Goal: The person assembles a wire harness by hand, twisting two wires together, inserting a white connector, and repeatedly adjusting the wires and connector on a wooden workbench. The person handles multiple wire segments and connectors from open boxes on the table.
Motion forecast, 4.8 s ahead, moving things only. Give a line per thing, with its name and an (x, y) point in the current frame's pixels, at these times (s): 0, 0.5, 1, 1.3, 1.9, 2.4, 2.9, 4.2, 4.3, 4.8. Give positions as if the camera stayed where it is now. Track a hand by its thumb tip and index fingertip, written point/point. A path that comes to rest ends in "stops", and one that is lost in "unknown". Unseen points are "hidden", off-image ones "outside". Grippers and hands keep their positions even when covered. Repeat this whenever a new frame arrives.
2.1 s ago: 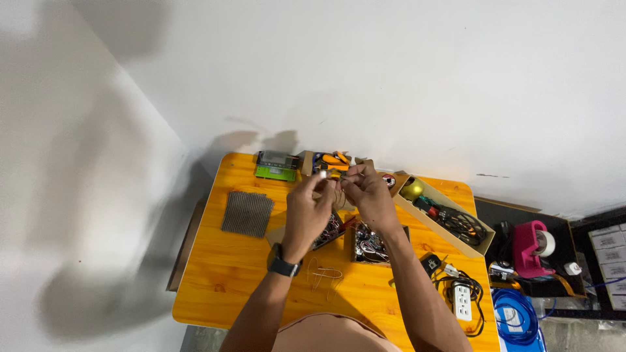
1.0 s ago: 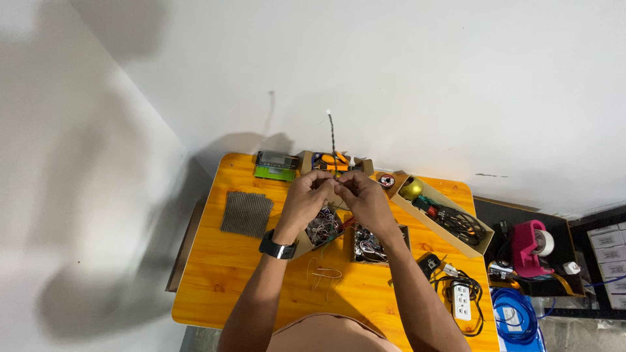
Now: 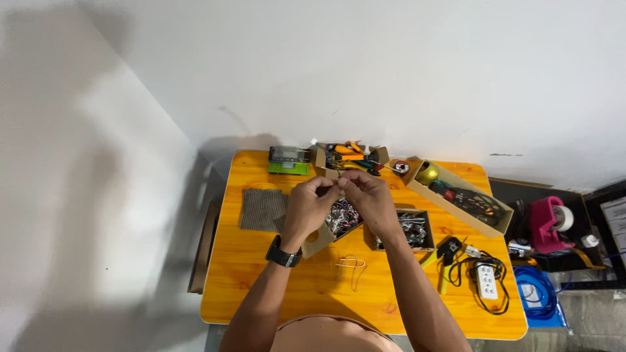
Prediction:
twisted wire pair with white connector: (335, 177) (328, 177) (331, 170) (336, 168) (324, 173) (314, 170) (316, 168) (356, 154) (357, 154) (363, 157)
left hand: (338, 190)/(336, 190) (311, 198)/(313, 193) (314, 196)/(305, 188) (324, 211)/(324, 205) (314, 189)/(314, 187) (311, 184)/(313, 187) (314, 180)/(311, 181) (349, 178)/(346, 170) (349, 179)/(345, 174) (348, 185)/(348, 183)
right hand: (343, 181)/(340, 183) (323, 190)/(314, 194) (321, 186)/(314, 195) (328, 179)/(323, 188) (315, 193)/(320, 186) (315, 191)/(314, 195) (332, 179)/(330, 184) (361, 163)/(354, 174) (357, 172)/(354, 179) (358, 169)/(360, 177)

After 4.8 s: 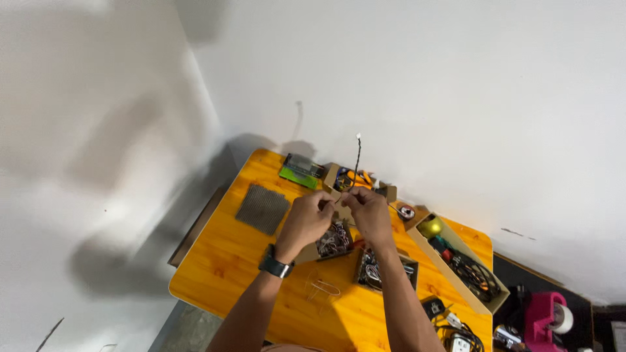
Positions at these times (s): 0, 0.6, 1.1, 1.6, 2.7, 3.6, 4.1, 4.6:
twisted wire pair with white connector: (353, 183) (347, 178) (300, 166) (267, 160) (248, 160) (251, 165) (260, 159) (269, 158)
left hand: (330, 205)/(331, 204) (322, 211)/(332, 201) (281, 183)/(282, 177) (257, 177)/(261, 176) (248, 168)/(254, 170) (243, 184)/(243, 167) (240, 191)/(244, 175) (243, 208)/(251, 199)
right hand: (345, 193)/(345, 201) (335, 193)/(335, 195) (292, 186)/(298, 171) (259, 183)/(270, 169) (244, 187)/(249, 181) (239, 176)/(240, 181) (253, 166)/(251, 174) (256, 167)/(256, 168)

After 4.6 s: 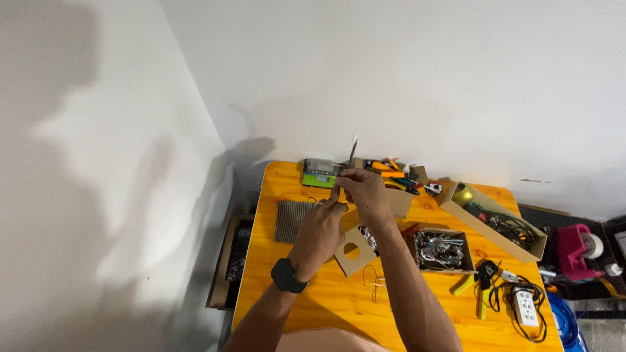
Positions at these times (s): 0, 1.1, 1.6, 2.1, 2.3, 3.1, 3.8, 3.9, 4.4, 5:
twisted wire pair with white connector: (348, 167) (339, 159) (337, 163) (329, 165) (326, 164) (314, 156) (339, 163) (342, 164) (352, 166) (357, 162)
left hand: (337, 222)/(342, 211) (333, 179)/(329, 172) (332, 177)/(336, 178) (329, 176)/(330, 178) (327, 173)/(329, 175) (317, 163)/(320, 163) (335, 179)/(337, 168) (336, 178)/(337, 166) (342, 183)/(341, 165) (346, 193)/(343, 180)
right hand: (339, 179)/(337, 181) (340, 173)/(337, 170) (338, 182)/(340, 181) (338, 182)/(344, 194) (342, 179)/(342, 186) (349, 192)/(336, 188) (340, 185)/(335, 178) (346, 181)/(343, 179) (347, 180)/(345, 184) (350, 174)/(352, 170)

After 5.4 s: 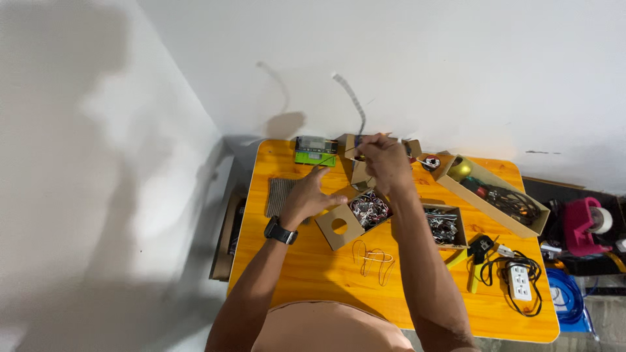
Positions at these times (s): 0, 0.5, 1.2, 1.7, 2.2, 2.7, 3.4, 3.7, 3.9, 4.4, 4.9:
twisted wire pair with white connector: (359, 135) (345, 143) (329, 129) (348, 140) (329, 148) (316, 143) (301, 134) (304, 135) (305, 130) (332, 143) (361, 152)
left hand: (346, 201)/(328, 165) (328, 154)/(323, 139) (335, 127)/(340, 146) (345, 147)/(344, 166) (336, 161)/(337, 164) (324, 145)/(328, 150) (308, 135)/(313, 137) (310, 138)/(315, 138) (312, 134)/(318, 134) (332, 160)/(338, 145) (345, 180)/(345, 154)
right hand: (361, 145)/(361, 144) (348, 160)/(350, 150) (336, 177)/(336, 172) (346, 170)/(346, 163) (352, 169)/(351, 170) (344, 185)/(340, 184) (357, 189)/(354, 190) (356, 184)/(356, 192) (359, 180)/(355, 191) (358, 161)/(356, 164) (352, 168)/(349, 171)

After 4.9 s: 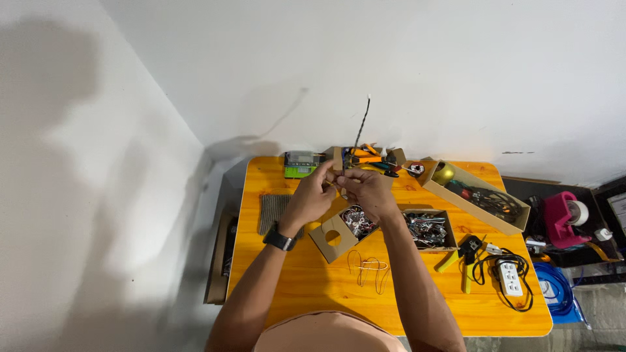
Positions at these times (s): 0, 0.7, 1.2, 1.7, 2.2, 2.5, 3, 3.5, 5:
twisted wire pair with white connector: (349, 160) (347, 157) (328, 156) (333, 155) (348, 158) (350, 157) (349, 156) (352, 155) (330, 159)
left hand: (334, 188)/(334, 163) (337, 178)/(335, 172) (332, 174)/(333, 174) (333, 177)/(334, 169) (339, 181)/(340, 173) (339, 186)/(337, 177) (344, 186)/(343, 179) (333, 183)/(330, 169) (332, 184)/(332, 176)
right hand: (341, 176)/(337, 179) (345, 176)/(348, 169) (341, 172)/(341, 175) (343, 175)/(340, 178) (340, 175)/(336, 178) (340, 177)/(338, 182) (345, 169)/(343, 172) (346, 169)/(343, 165) (336, 184)/(335, 167)

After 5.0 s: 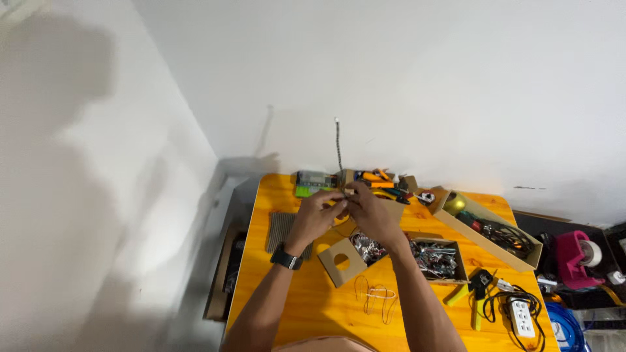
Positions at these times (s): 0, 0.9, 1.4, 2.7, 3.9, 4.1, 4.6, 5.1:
twisted wire pair with white connector: (342, 180) (325, 178) (355, 178) (355, 177) (333, 176) (338, 178) (353, 181) (364, 179)
left hand: (343, 204)/(343, 197) (332, 190)/(332, 190) (343, 207)/(340, 197) (354, 209)/(356, 206) (338, 190)/(338, 184) (339, 192)/(340, 181) (349, 201)/(350, 177) (354, 207)/(360, 198)
right hand: (347, 204)/(347, 188) (342, 210)/(341, 209) (352, 200)/(349, 201) (358, 191)/(363, 181) (344, 209)/(341, 201) (356, 191)/(355, 185) (356, 194)/(351, 198) (363, 188)/(358, 191)

